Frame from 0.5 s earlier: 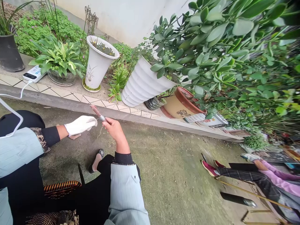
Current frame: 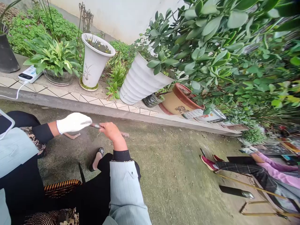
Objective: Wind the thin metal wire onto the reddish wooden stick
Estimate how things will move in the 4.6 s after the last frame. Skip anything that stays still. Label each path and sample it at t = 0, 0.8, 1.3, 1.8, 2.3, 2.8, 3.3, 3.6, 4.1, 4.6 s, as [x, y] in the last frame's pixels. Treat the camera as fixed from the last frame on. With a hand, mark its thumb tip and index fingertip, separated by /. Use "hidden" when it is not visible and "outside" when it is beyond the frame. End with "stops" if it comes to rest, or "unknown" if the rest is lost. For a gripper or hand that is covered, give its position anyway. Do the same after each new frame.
reddish wooden stick: [101, 128] [101, 126] [108, 110] [105, 117] [92, 136] [105, 123] [111, 116] [92, 139] [104, 123] [117, 112]
thin metal wire: [95, 126] [95, 124] [100, 115] [100, 115] [90, 132] [98, 123] [100, 120] [91, 131] [98, 122] [104, 119]
left hand: [90, 124]/[90, 124] [90, 127]/[87, 129] [91, 124]/[88, 127] [94, 116]/[91, 119] [90, 125]/[86, 127] [93, 128]/[86, 131] [93, 129]/[88, 132] [91, 121]/[88, 124] [93, 131]/[89, 135] [95, 131]/[90, 136]
right hand: [100, 130]/[99, 130] [100, 129]/[99, 130] [106, 111]/[104, 112] [103, 121]/[101, 124] [95, 140]/[93, 140] [103, 125]/[103, 127] [110, 118]/[108, 120] [95, 143]/[95, 144] [102, 125]/[102, 126] [115, 114]/[112, 116]

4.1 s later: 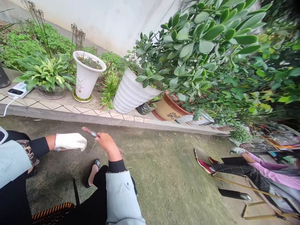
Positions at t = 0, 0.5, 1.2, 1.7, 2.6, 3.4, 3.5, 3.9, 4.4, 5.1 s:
reddish wooden stick: [97, 137] [110, 126] [105, 127] [95, 139] [103, 132] [100, 134] [97, 152] [97, 134] [83, 177] [85, 177]
thin metal wire: [91, 137] [97, 134] [94, 127] [92, 137] [94, 136] [93, 137] [90, 150] [86, 136] [75, 174] [78, 175]
left hand: [85, 147]/[81, 152] [87, 148]/[83, 153] [86, 135]/[82, 139] [85, 136]/[81, 139] [83, 148]/[78, 152] [84, 150]/[78, 152] [83, 146]/[78, 148] [79, 151]/[76, 155] [62, 163]/[60, 165] [71, 166]/[68, 168]
right hand: [96, 139]/[96, 140] [108, 128]/[105, 129] [102, 129]/[98, 129] [94, 144]/[91, 143] [102, 134]/[101, 134] [99, 138]/[98, 138] [97, 155]/[96, 156] [95, 135]/[94, 137] [84, 178]/[85, 178] [85, 179]/[86, 179]

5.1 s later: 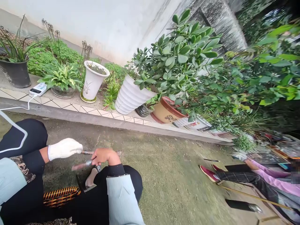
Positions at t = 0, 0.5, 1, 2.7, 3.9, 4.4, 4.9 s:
reddish wooden stick: [92, 162] [97, 135] [84, 170] [94, 139] [87, 153] [89, 158] [99, 137]
thin metal wire: [86, 159] [89, 139] [81, 157] [88, 139] [82, 150] [84, 155] [90, 143]
right hand: [92, 163]/[92, 164] [97, 137]/[95, 138] [88, 170]/[87, 170] [92, 142]/[90, 144] [87, 157]/[82, 156] [91, 160]/[90, 161] [98, 139]/[97, 140]

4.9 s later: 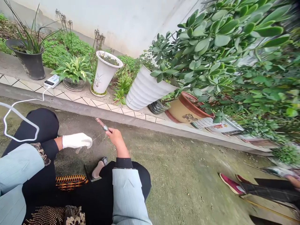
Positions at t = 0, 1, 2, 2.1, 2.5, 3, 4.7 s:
reddish wooden stick: [107, 131] [93, 153] [104, 132] [99, 142] [104, 129] [101, 134] [103, 135]
thin metal wire: [98, 136] [90, 146] [96, 134] [94, 141] [95, 133] [97, 132] [97, 135]
left hand: [90, 145]/[87, 148] [89, 137]/[86, 139] [90, 144]/[87, 148] [90, 144]/[86, 146] [91, 143]/[87, 147] [91, 137]/[89, 142] unknown
right hand: [107, 132]/[105, 133] [96, 157]/[95, 158] [102, 135]/[101, 136] [99, 145]/[99, 147] [102, 131]/[99, 132] [101, 138]/[98, 139] [102, 139]/[102, 140]

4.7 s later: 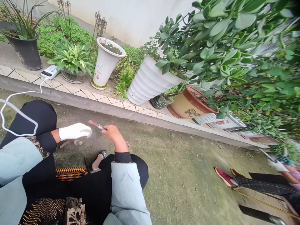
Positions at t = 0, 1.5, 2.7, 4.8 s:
reddish wooden stick: [103, 129] [116, 115] [104, 125] [100, 139]
thin metal wire: [97, 129] [103, 115] [99, 124] [95, 135]
right hand: [102, 133]/[102, 134] [112, 116]/[108, 116] [104, 128]/[102, 129] [100, 139]/[101, 141]

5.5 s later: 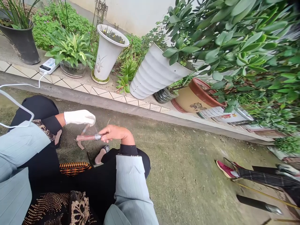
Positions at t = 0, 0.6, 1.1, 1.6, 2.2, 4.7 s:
reddish wooden stick: [100, 137] [102, 136] [110, 124] [113, 115] [113, 115] [111, 118]
thin metal wire: [97, 131] [97, 130] [103, 122] [104, 120] [105, 120] [103, 116]
left hand: [96, 123]/[92, 126] [95, 121]/[92, 124] [95, 125]/[92, 128] [97, 129]/[93, 132] [97, 130]/[94, 132] [95, 119]/[93, 122]
right hand: [102, 137]/[102, 138] [104, 138]/[102, 137] [108, 127]/[108, 129] [111, 118]/[110, 119] [110, 116]/[110, 118] [108, 121]/[107, 123]

